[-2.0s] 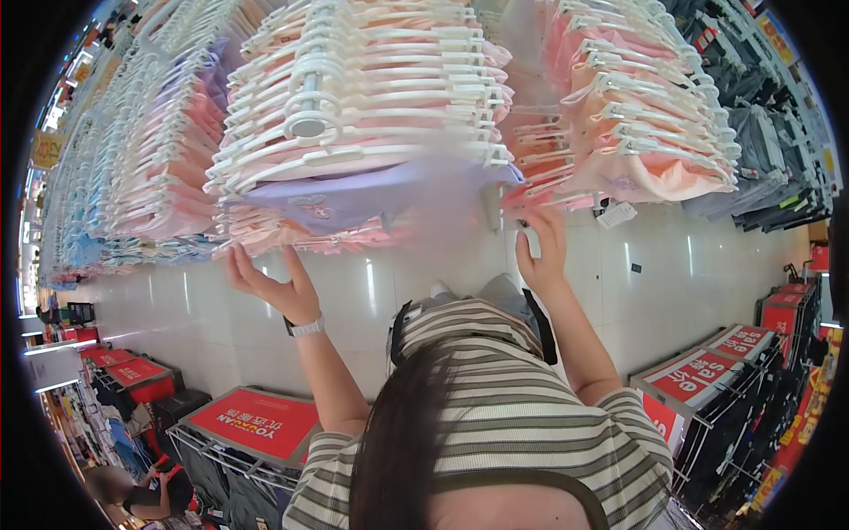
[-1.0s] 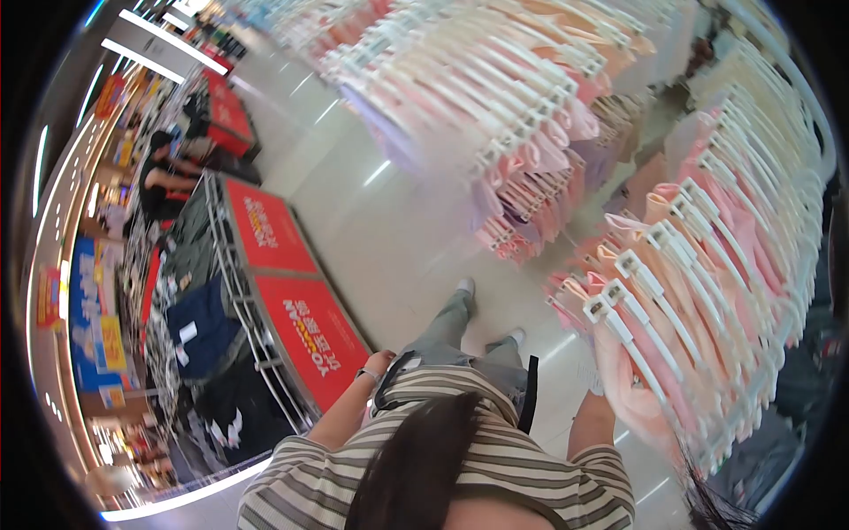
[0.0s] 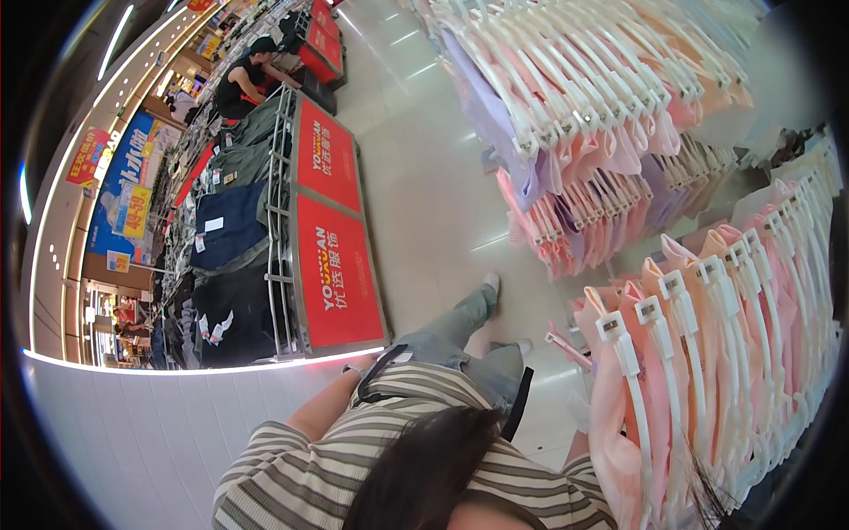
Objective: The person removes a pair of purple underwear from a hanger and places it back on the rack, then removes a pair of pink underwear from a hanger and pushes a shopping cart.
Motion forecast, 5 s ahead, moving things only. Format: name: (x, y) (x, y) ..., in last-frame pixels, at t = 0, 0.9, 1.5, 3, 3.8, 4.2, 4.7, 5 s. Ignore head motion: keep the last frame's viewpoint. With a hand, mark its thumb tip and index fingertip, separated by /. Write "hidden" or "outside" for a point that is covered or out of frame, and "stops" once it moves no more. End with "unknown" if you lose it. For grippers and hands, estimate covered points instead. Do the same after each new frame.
purple underwear: hidden (522, 381) (477, 297) (372, 163) (380, 168) (384, 179) (386, 180) (373, 168)
white clip hanger: hidden (526, 378) (486, 287) (393, 160) (394, 165) (360, 135) (369, 134) (398, 117)
left hand: (385, 363)/(384, 362) (429, 322)/(430, 319) (448, 270)/(458, 254) (375, 166)/(376, 167) (403, 186)/(408, 186) (396, 177)/(404, 180) (394, 186)/(403, 181) (382, 163)/(389, 165)
right hand: (592, 308)/(592, 310) (540, 395)/(541, 397) (523, 324)/(523, 314) (391, 157)/(402, 151) (326, 127)/(341, 100) (386, 165)/(395, 149) (381, 172)/(389, 159) (398, 164)/(406, 151)

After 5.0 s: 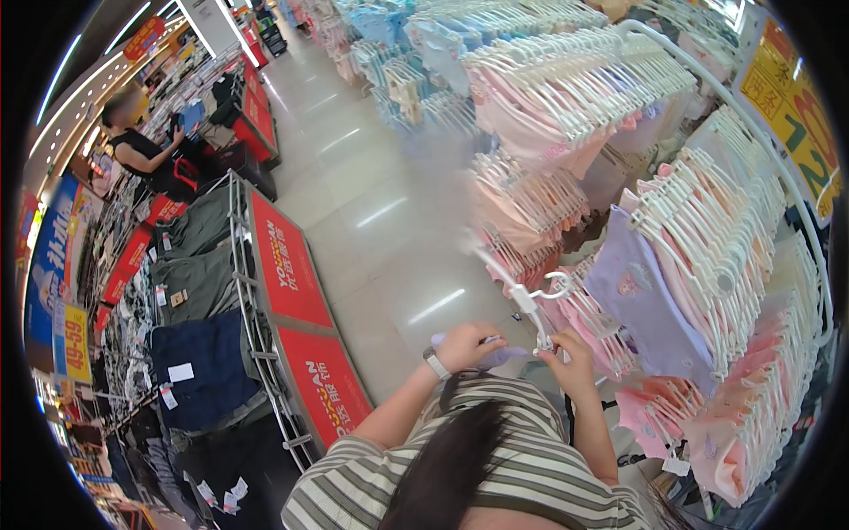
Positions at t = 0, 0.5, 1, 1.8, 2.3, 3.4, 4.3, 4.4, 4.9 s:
purple underwear: (494, 355) (495, 342) (434, 345) (452, 348) (449, 334) (443, 324) (456, 363) (458, 359) (472, 348)
white clip hanger: (519, 294) (480, 319) (441, 298) (460, 327) (501, 330) (491, 337) (490, 367) (492, 364) (498, 362)
left hand: (504, 348)/(503, 345) (495, 334)/(501, 325) (413, 313)/(416, 307) (458, 324)/(457, 320) (436, 316)/(435, 304) (390, 300)/(396, 296) (471, 349)/(480, 323) (467, 340)/(468, 318) (460, 347)/(474, 333)
right hand: (541, 356)/(547, 341) (502, 370)/(504, 357) (484, 365)/(482, 353) (498, 337)/(502, 315) (509, 330)/(509, 320) (492, 351)/(489, 339) (493, 373)/(488, 362) (497, 372)/(494, 360) (507, 367)/(503, 354)

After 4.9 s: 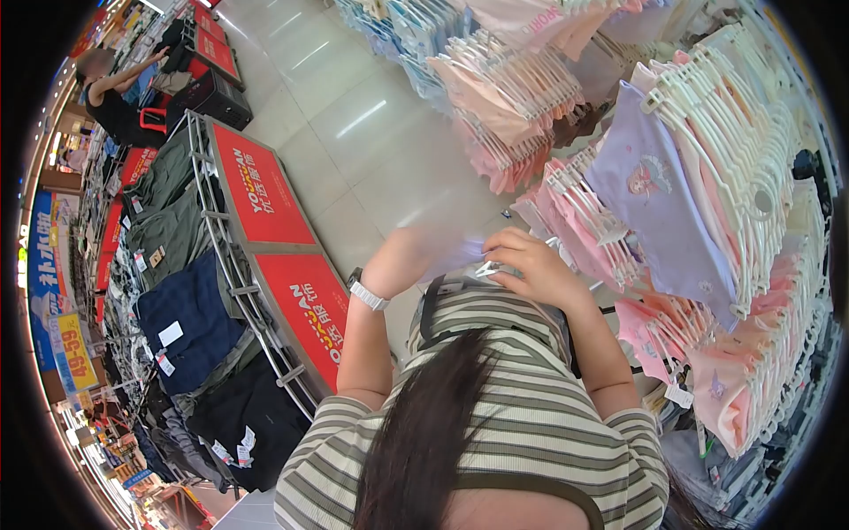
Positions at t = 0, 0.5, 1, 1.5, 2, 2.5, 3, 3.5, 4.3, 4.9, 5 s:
purple underwear: (454, 254) (465, 248) (462, 241) (453, 249) (456, 253) (466, 258) (421, 233) (392, 233) (455, 261) (479, 334) (479, 344)
white clip hanger: (487, 270) (499, 258) (504, 241) (494, 232) (489, 238) (497, 236) (490, 205) (494, 180) (484, 211) (518, 299) (520, 313)
left hand: (439, 254)/(455, 236) (444, 245)/(447, 233) (426, 220)/(429, 209) (438, 229)/(442, 223) (442, 235)/(450, 232) (457, 241)/(454, 228) (389, 203)/(389, 203) (356, 197)/(374, 187) (382, 238)/(401, 223) (412, 334)/(424, 313) (417, 355)/(429, 333)
right hand: (497, 277)/(492, 261) (504, 268)/(502, 253) (512, 249)/(512, 233) (495, 239)/(493, 223) (482, 246)/(477, 230) (480, 243)/(477, 225) (566, 210)/(576, 184) (491, 208)/(489, 192) (516, 230)/(496, 222) (529, 306)/(508, 286) (524, 308)/(509, 296)

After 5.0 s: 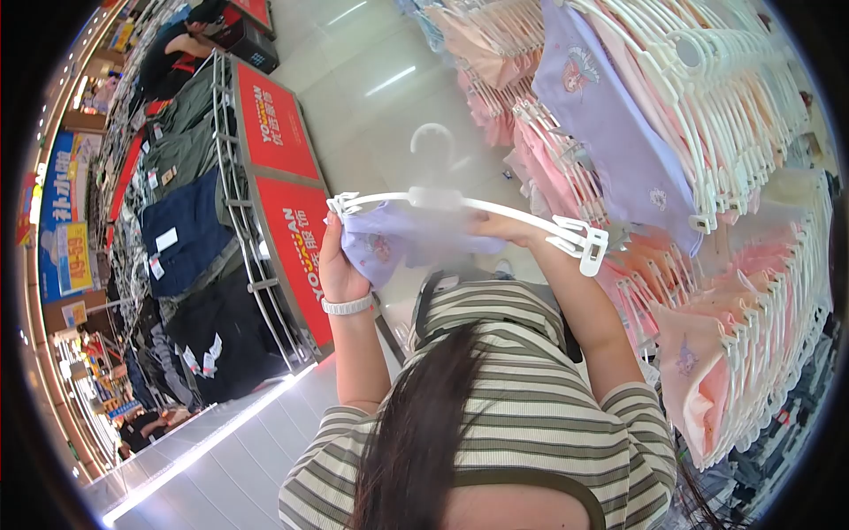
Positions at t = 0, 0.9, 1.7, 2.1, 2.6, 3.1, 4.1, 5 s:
purple underwear: (409, 241) (417, 305) (417, 271) (454, 302) (469, 307) (458, 307) (469, 295) (569, 273)
white clip hanger: (438, 199) (394, 253) (391, 246) hidden hidden hidden hidden (570, 262)
left hand: (328, 216)/(343, 199) (323, 322)/(330, 305) (334, 283)/(332, 270) (450, 292)/(444, 263) (450, 293)/(447, 278) (448, 293)/(445, 281) (459, 294)/(460, 280) (555, 239)/(583, 211)
right hand: (473, 227)/(462, 216) (494, 267)/(487, 256) (487, 241)/(483, 230) (473, 280)/(468, 266) (482, 297)/(468, 276) (478, 297)/(465, 285) (490, 288)/(473, 269) (597, 311)/(605, 297)

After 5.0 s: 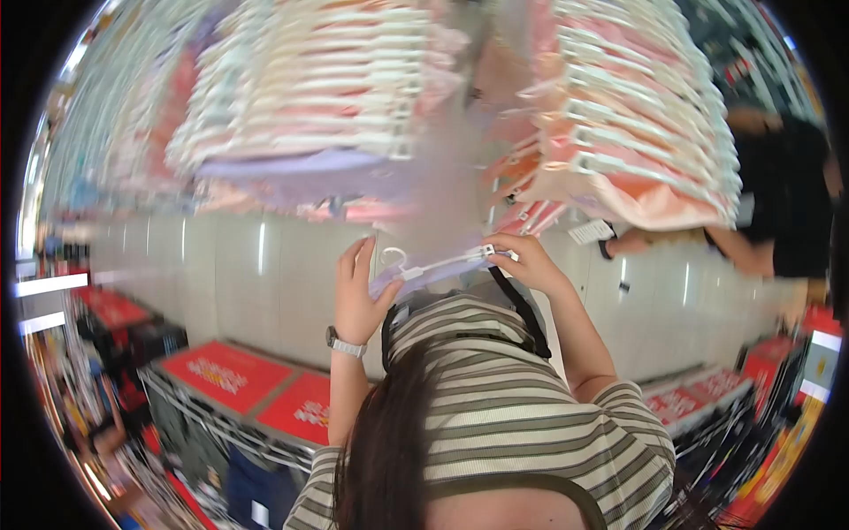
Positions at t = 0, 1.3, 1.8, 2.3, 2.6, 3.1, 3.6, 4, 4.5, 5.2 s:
purple underwear: (431, 276) (554, 272) (556, 245) (540, 207) hidden hidden hidden hidden hidden hidden
white clip hanger: (422, 269) (557, 267) (558, 241) (544, 194) hidden hidden hidden hidden hidden hidden
purple printed underwear bunch on hangers: (312, 175) (312, 175) (312, 175) (312, 175) (312, 175) (312, 175) (274, 191) (289, 175) (383, 274) (531, 332)
left hand: (391, 274)/(375, 240) (503, 255)/(505, 248) (496, 235)/(497, 230) (485, 219)/(481, 207) (475, 220)/(471, 206) (392, 287)/(393, 267) (192, 184)/(171, 164) (192, 155)/(179, 136) (310, 270)/(314, 260) (510, 308)/(515, 305)
right hand: (491, 259)/(483, 244) (555, 278)/(567, 274) (530, 246)/(537, 235) (534, 239)/(538, 229) (528, 263)/(530, 255) (448, 269)/(448, 256) (321, 163)/(305, 126) (337, 141)/(325, 125) (447, 311)/(445, 286) (543, 367)/(550, 361)

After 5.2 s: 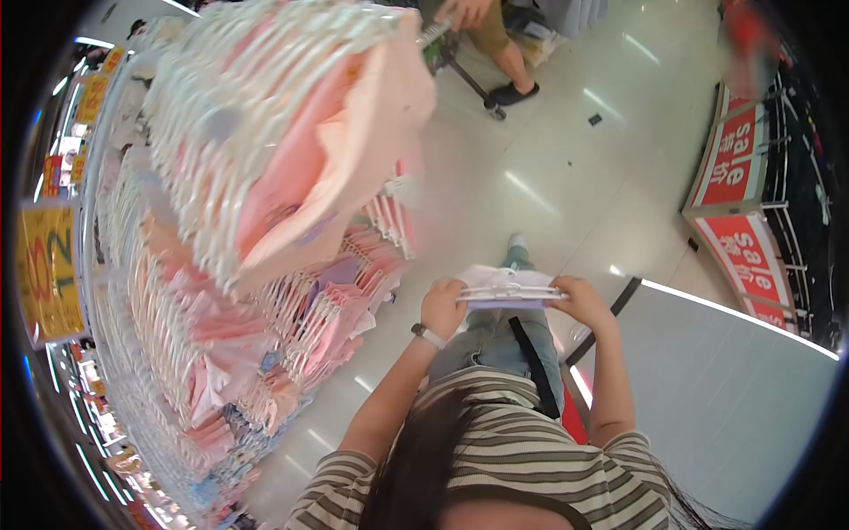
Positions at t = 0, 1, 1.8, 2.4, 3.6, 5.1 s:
purple printed underwear bunch on hangers: (508, 289) (419, 211) (412, 200) hidden hidden hidden
pink underwear bunch on hangers: (228, 371) (228, 371) (228, 371) (228, 371) (224, 369) (394, 368)
left hand: (464, 298)/(465, 291) (428, 236)/(421, 231) (408, 238)/(400, 233) (433, 333)/(427, 319) (190, 413)/(181, 412) (361, 429)/(339, 436)
right hand: (550, 303)/(554, 290) (460, 184)/(451, 179) (526, 220)/(526, 206) (516, 278)/(517, 267) (185, 376)/(180, 371) (397, 374)/(388, 363)

